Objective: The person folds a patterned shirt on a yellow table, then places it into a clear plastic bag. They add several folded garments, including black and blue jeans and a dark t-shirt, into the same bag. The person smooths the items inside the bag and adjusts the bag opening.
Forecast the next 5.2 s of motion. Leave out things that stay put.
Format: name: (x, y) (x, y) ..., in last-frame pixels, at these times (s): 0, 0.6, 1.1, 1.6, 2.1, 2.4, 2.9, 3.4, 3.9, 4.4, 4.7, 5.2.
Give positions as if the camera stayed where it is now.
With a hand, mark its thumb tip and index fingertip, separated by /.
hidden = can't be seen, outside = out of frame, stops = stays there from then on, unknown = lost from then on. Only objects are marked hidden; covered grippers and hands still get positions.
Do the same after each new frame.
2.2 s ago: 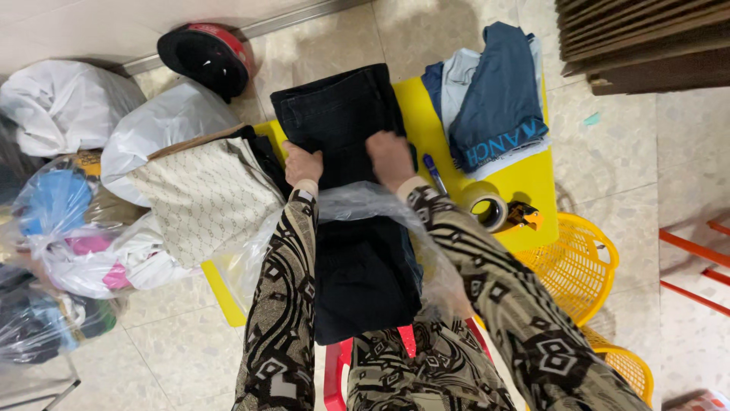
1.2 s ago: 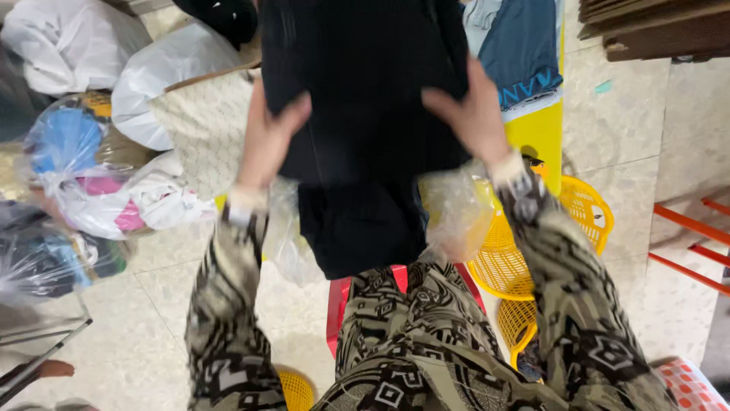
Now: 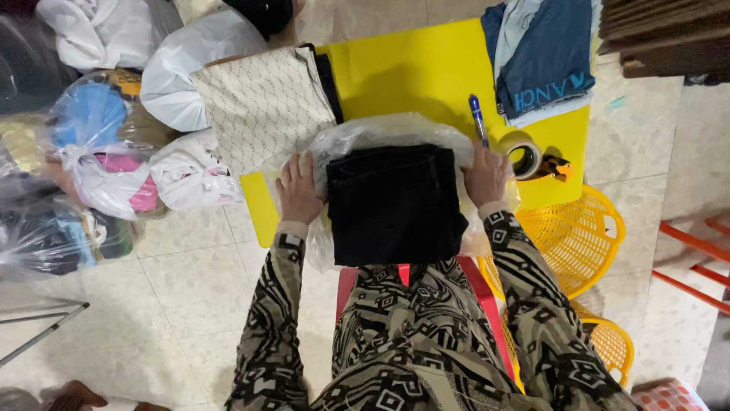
large clear plastic bag: (394, 183) (389, 161) (397, 169) (415, 162) (427, 167) (426, 178) (428, 170) stops
teal briefs with blue lettering: (547, 59) (547, 59) (547, 59) (547, 59) (547, 59) (547, 59) (547, 59) (547, 59) (547, 59) (547, 59) (507, 45) (497, 48)
left hand: (322, 188)/(309, 157) (292, 145)/(290, 135) (314, 179)/(269, 159) (323, 235)/(325, 229) (343, 242)/(346, 239) (331, 269)/(331, 266) (331, 278)/(331, 277) (395, 221)/(392, 182) (390, 193)/(393, 132) (459, 117)/(458, 112) (477, 107)/(482, 101) (465, 107)/(473, 94)
right hand: (470, 164)/(478, 146) (489, 121)/(483, 110) (489, 157)/(530, 125) (489, 207)/(497, 203) (422, 235)/(413, 226) (426, 227)/(417, 221) (406, 226)/(408, 218) (421, 215)/(425, 194) (424, 176)/(432, 139) (518, 139)/(520, 133) (494, 128)/(496, 114) (481, 132)/(481, 119)

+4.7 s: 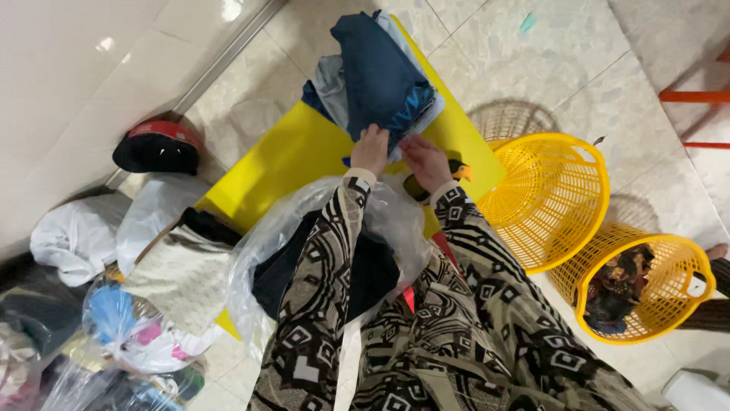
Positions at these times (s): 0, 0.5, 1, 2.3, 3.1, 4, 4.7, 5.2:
teal briefs with blue lettering: (382, 80) (381, 80) (382, 79) (346, 286) (342, 261) (331, 260) (321, 282) (229, 339)
left hand: (383, 143)/(385, 136) (380, 143)/(380, 129) (382, 139)/(381, 131) (285, 287)/(274, 275) (301, 275)/(286, 271) (375, 261)/(372, 254) (303, 297)/(303, 292) (187, 407)/(180, 405)
right hand: (413, 150)/(411, 135) (407, 156)/(403, 143) (391, 124)/(391, 124) (418, 272)/(403, 238) (396, 238)/(394, 217) (408, 244)/(404, 239) (396, 270)/(394, 256) (333, 227)/(327, 220)

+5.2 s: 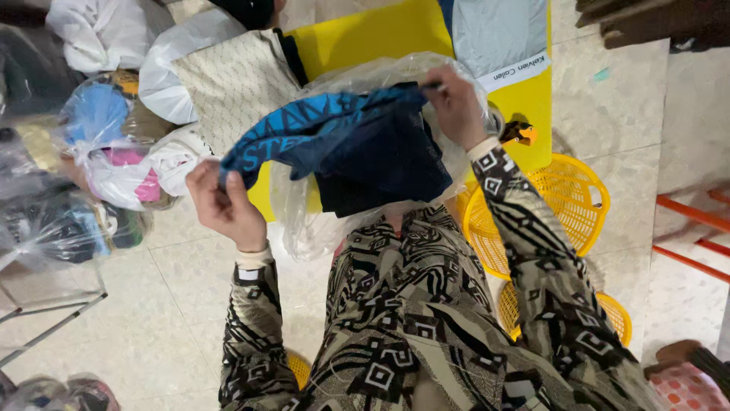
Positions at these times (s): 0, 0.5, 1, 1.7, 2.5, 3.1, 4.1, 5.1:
teal briefs with blue lettering: (325, 128) (369, 134) (342, 154) (271, 157) (288, 173) (274, 153) (258, 163) (258, 163)
navy briefs: (382, 148) (310, 159) (288, 177) (287, 175) (296, 185) (305, 169) (347, 163) (335, 191)
black SUPER-MEN briefs: hidden hidden hidden (291, 232) (291, 232) (291, 232) (291, 232) (430, 204)
left hand: (243, 178)/(237, 173) (426, 201)/(426, 196) (388, 198)/(384, 189) (274, 181)/(272, 182) (314, 168)/(322, 171) (216, 186)/(215, 173) (365, 134)/(356, 92) (357, 161)/(360, 145)
right hand: (430, 101)/(428, 92) (448, 137)/(433, 124) (420, 167)/(409, 143) (354, 162)/(355, 155) (319, 203)/(322, 175) (455, 100)/(452, 90) (435, 111)/(431, 89) (495, 187)/(505, 185)

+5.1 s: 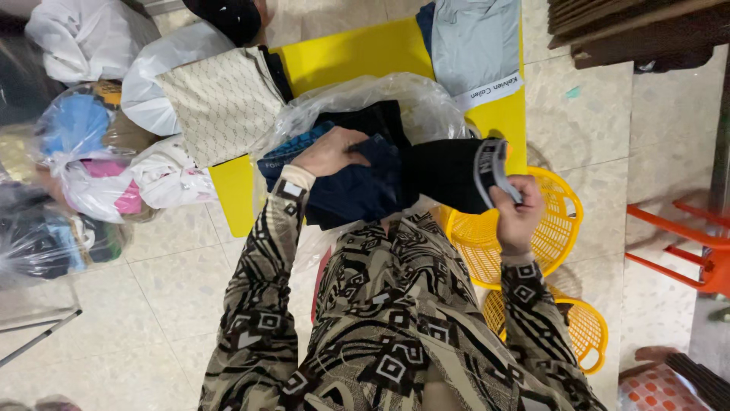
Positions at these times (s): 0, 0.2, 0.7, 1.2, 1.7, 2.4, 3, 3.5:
teal briefs with blue lettering: (299, 143) (299, 143) (299, 143) (299, 143) (298, 82) (246, 75) (315, 174) (297, 193)
navy briefs: (348, 183) (359, 168) (324, 141) (324, 141) (300, 94) (269, 85) hidden hidden
black SUPER-MEN briefs: (456, 174) (512, 175) (367, 199) (316, 178) (311, 137) (270, 122) hidden hidden
left hand: (364, 162)/(366, 147) (398, 129)/(400, 107) (407, 210)/(398, 180) (292, 161)/(285, 160) (290, 144)/(275, 129) (273, 139)/(269, 127) (313, 207)/(314, 203) (338, 178)/(334, 158)
right hand: (494, 190)/(503, 188) (535, 190)/(548, 192) (408, 192)/(407, 187) (452, 106)/(456, 102) (411, 98)/(405, 73) (423, 94)/(420, 81) (450, 173)/(442, 163) (408, 161)/(399, 136)

